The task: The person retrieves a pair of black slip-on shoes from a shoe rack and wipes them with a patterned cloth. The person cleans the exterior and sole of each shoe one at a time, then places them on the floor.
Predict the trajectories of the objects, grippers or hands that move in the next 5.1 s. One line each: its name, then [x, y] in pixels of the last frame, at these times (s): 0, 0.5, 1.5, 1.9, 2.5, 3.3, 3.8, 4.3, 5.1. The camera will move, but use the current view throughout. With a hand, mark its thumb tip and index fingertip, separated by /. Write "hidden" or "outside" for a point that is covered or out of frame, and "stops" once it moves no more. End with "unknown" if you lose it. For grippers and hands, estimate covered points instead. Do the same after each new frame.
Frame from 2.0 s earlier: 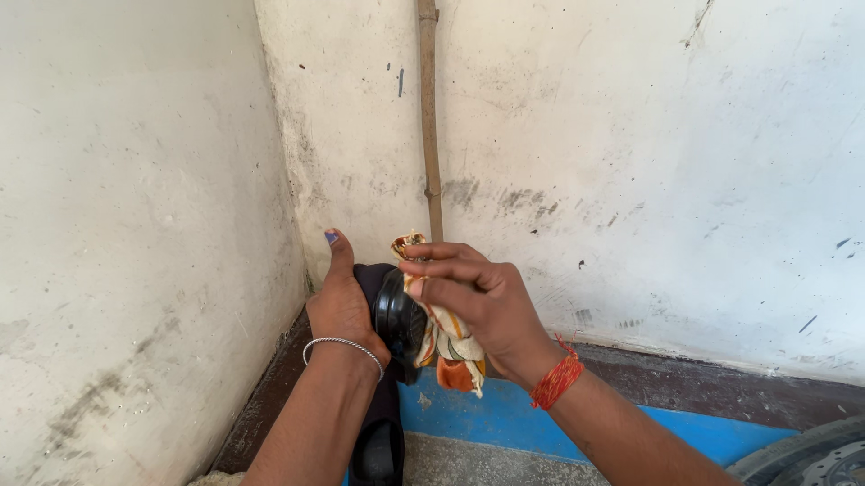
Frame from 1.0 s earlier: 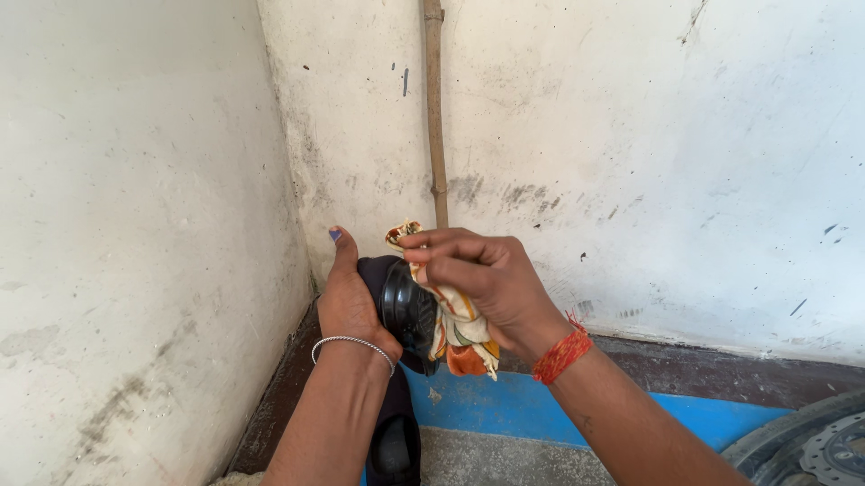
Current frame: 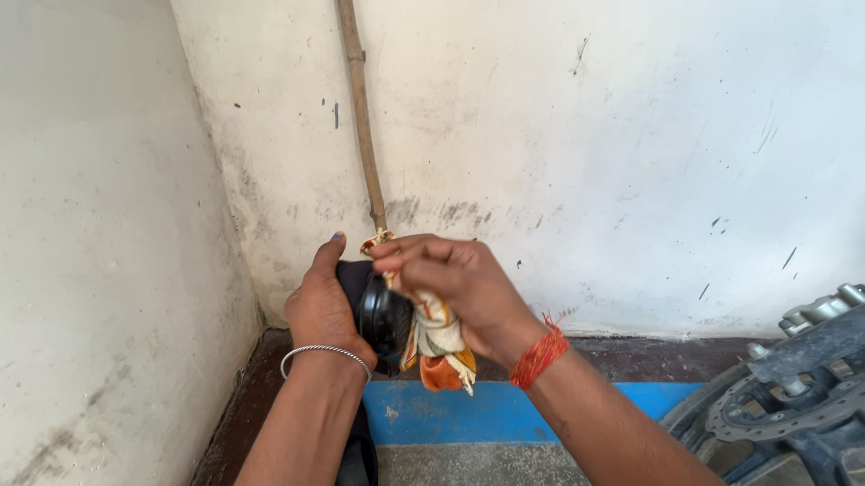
black slip-on shoe: [377, 311] [368, 301] [446, 260] [444, 288] [429, 345] [434, 285] [439, 284] [436, 293] [435, 309]
orange and cream patterned cloth: [435, 331] [423, 324] [500, 264] [481, 269] [430, 234] [483, 314] [466, 260] [486, 330] [480, 317]
left hand: [336, 238]/[350, 259] [327, 231]/[338, 263] [386, 178]/[409, 201] [385, 205]/[406, 231] [352, 202]/[393, 237] [407, 217]/[420, 242] [407, 209]/[423, 245] [432, 197]/[433, 245] [453, 233]/[439, 293]
right hand: [399, 274]/[390, 278] [399, 278]/[381, 272] [464, 195]/[444, 205] [453, 234]/[437, 206] [437, 270]/[411, 230] [449, 249]/[432, 234] [465, 257]/[440, 223] [461, 248]/[431, 248] [476, 255]/[489, 247]

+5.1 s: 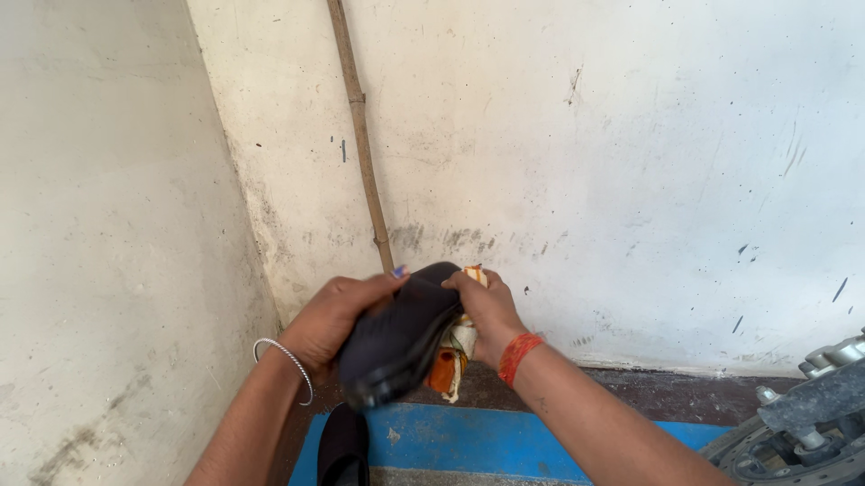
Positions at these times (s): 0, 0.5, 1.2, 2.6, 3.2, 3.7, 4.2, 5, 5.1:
black slip-on shoe: [401, 335] [398, 311] [383, 339] [387, 332] [437, 316] [444, 308] [448, 308] [421, 361] [426, 359]
orange and cream patterned cloth: [456, 344] [435, 270] [397, 265] [387, 276] [514, 263] [496, 283] [463, 247] [430, 246] [422, 243]
left hand: [404, 265]/[398, 320] [383, 283]/[384, 314] [367, 275]/[387, 297] [351, 254]/[381, 259] [425, 281]/[441, 311] [425, 246]/[457, 304] [482, 342]/[453, 302] [427, 316]/[418, 307] [429, 314]/[426, 308]
right hand: [449, 284]/[470, 275] [421, 274]/[445, 216] [393, 299]/[382, 257] [398, 321]/[367, 295] [505, 200]/[494, 194] [449, 237]/[466, 204] [429, 274]/[437, 215] [421, 299]/[391, 289] [417, 285]/[390, 268]

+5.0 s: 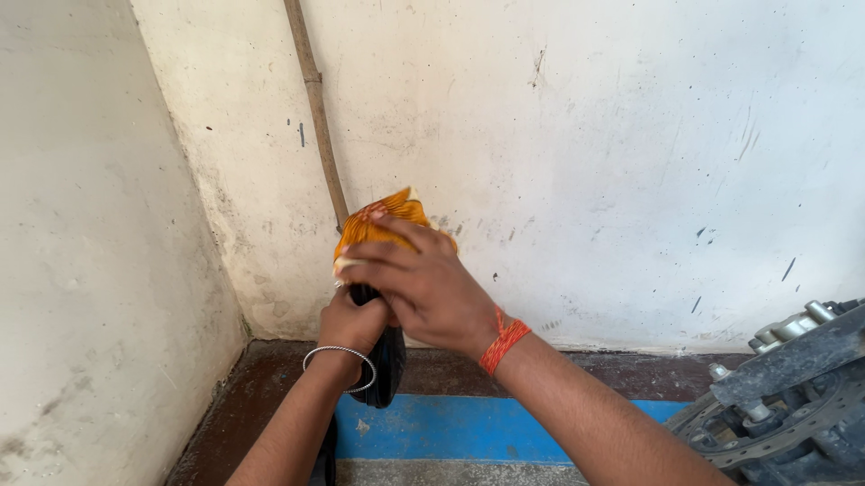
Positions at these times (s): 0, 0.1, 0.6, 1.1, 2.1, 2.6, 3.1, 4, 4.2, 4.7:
black slip-on shoe: [384, 348] [388, 347] [381, 311] [380, 357] [390, 301] [385, 289] [372, 258] [417, 242] [374, 265] [409, 245]
orange and cream patterned cloth: [385, 229] [376, 227] [418, 281] [393, 246] [409, 248] [443, 309] [434, 286] [412, 252] [449, 239] [384, 263]
left hand: [388, 303]/[380, 294] [390, 301]/[388, 295] [392, 333]/[389, 331] [392, 317]/[393, 322] [396, 327]/[397, 319] [390, 318]/[392, 310] [381, 284]/[355, 265] [328, 260]/[341, 282] [305, 262]/[326, 276] [302, 264]/[324, 276]
right hand: [377, 285]/[344, 276] [372, 271]/[342, 254] [402, 222]/[390, 216] [387, 302]/[346, 286] [404, 234]/[373, 221] [414, 260]/[420, 232] [386, 271]/[402, 219] [398, 297]/[343, 264] [457, 275]/[400, 235] [365, 319]/[313, 282]

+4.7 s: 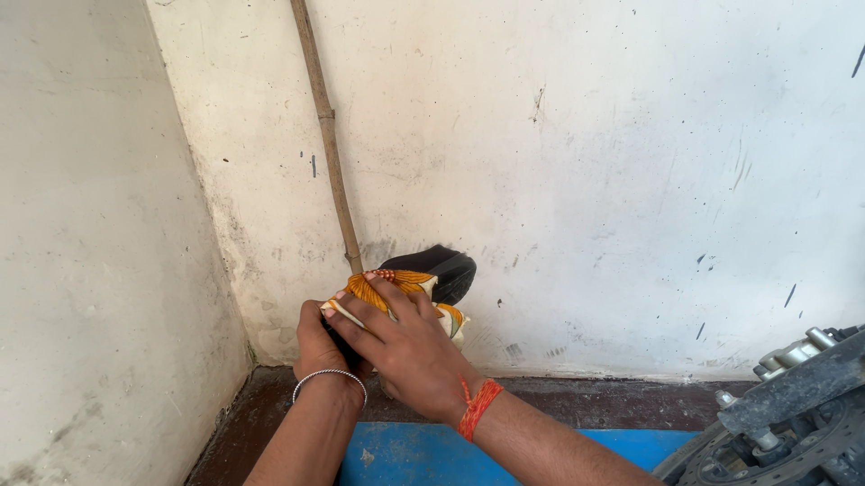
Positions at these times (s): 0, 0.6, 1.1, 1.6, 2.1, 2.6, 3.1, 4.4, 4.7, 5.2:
black slip-on shoe: [422, 277] [387, 296] [384, 288] [388, 294] [374, 328] [345, 283] [380, 315] [410, 350] [418, 355] [393, 353]
orange and cream patterned cloth: [399, 294] [476, 272] [408, 286] [498, 283] [504, 361] [478, 379] [469, 275] [396, 314] [453, 254] [417, 307]
left hand: [319, 295]/[339, 306] [310, 297]/[334, 315] [314, 298]/[341, 313] [301, 302]/[340, 316] [285, 294]/[332, 328] [361, 283]/[362, 298] [368, 287]/[387, 333] [364, 287]/[395, 342] [414, 299]/[388, 364] [368, 294]/[370, 362]
right hand: [379, 350]/[331, 313] [495, 306]/[459, 267] [417, 328]/[370, 308] [496, 272]/[477, 242] [459, 352]/[467, 289] [430, 321]/[430, 311] [459, 250]/[485, 214] [425, 314]/[386, 292] [457, 259]/[443, 227] [438, 309]/[394, 288]

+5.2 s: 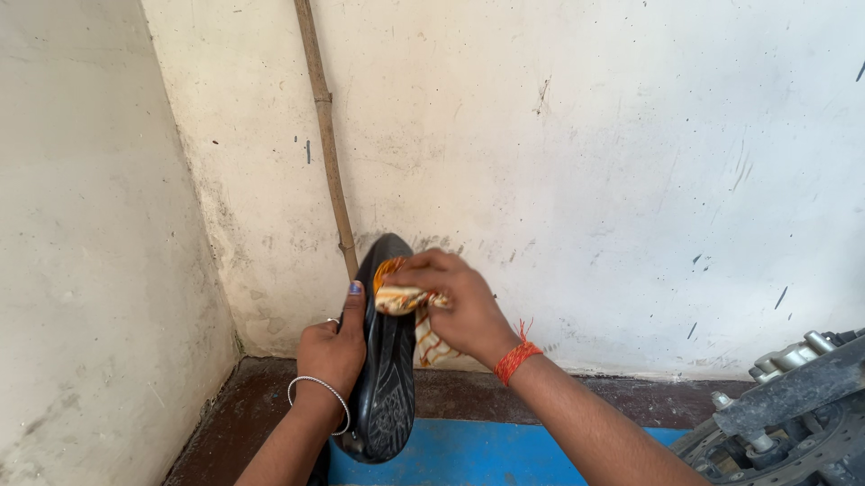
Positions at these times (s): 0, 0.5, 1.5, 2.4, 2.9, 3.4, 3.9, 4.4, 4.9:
black slip-on shoe: [383, 348] [377, 331] [368, 350] [380, 348] [390, 347] [340, 320] [416, 305] [380, 290] [349, 320]
orange and cream patterned cloth: [409, 301] [406, 293] [397, 326] [402, 299] [431, 276] [400, 352] [452, 377] [454, 376] [470, 263]
left hand: [358, 287]/[358, 357] [355, 279]/[354, 350] [352, 293]/[344, 365] [361, 292]/[357, 359] [372, 280]/[369, 345] [300, 265]/[334, 304] [365, 251]/[366, 247] [332, 281]/[362, 290] [299, 283]/[338, 296]
right hand: [431, 304]/[386, 281] [430, 302]/[387, 270] [424, 330]/[376, 299] [425, 298]/[386, 280] [442, 299]/[422, 245] [365, 378]/[360, 305] [436, 314]/[443, 290] [467, 282]/[434, 307] [479, 256]/[510, 218]

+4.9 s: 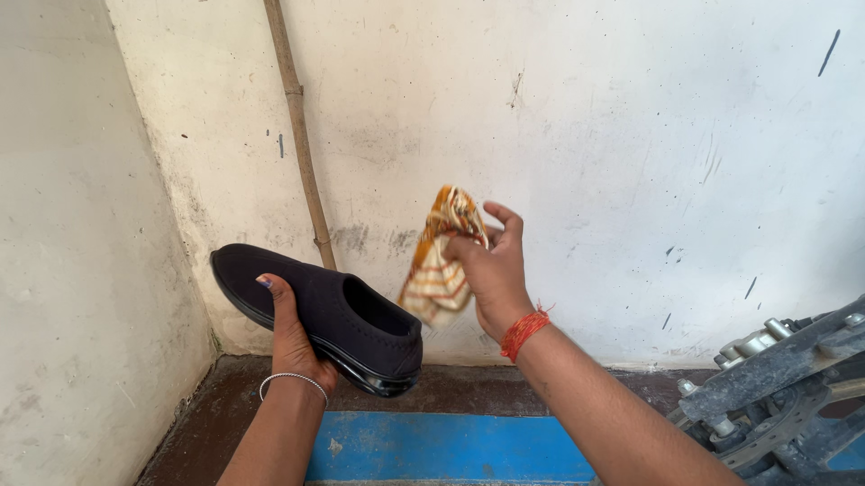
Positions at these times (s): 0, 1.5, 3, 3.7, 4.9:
black slip-on shoe: [322, 316] [341, 324] [306, 333] [329, 291] [367, 334]
orange and cream patterned cloth: [442, 257] [356, 344] [357, 357] [402, 381] [440, 435]
left hand: [268, 279]/[312, 291] [329, 263]/[371, 297] [300, 280]/[324, 300] [349, 280]/[331, 269] [383, 385]/[369, 285]
right hand: [450, 250]/[481, 212] [311, 404]/[334, 371] [328, 366]/[367, 388] [336, 313]/[394, 360] [409, 324]/[396, 358]

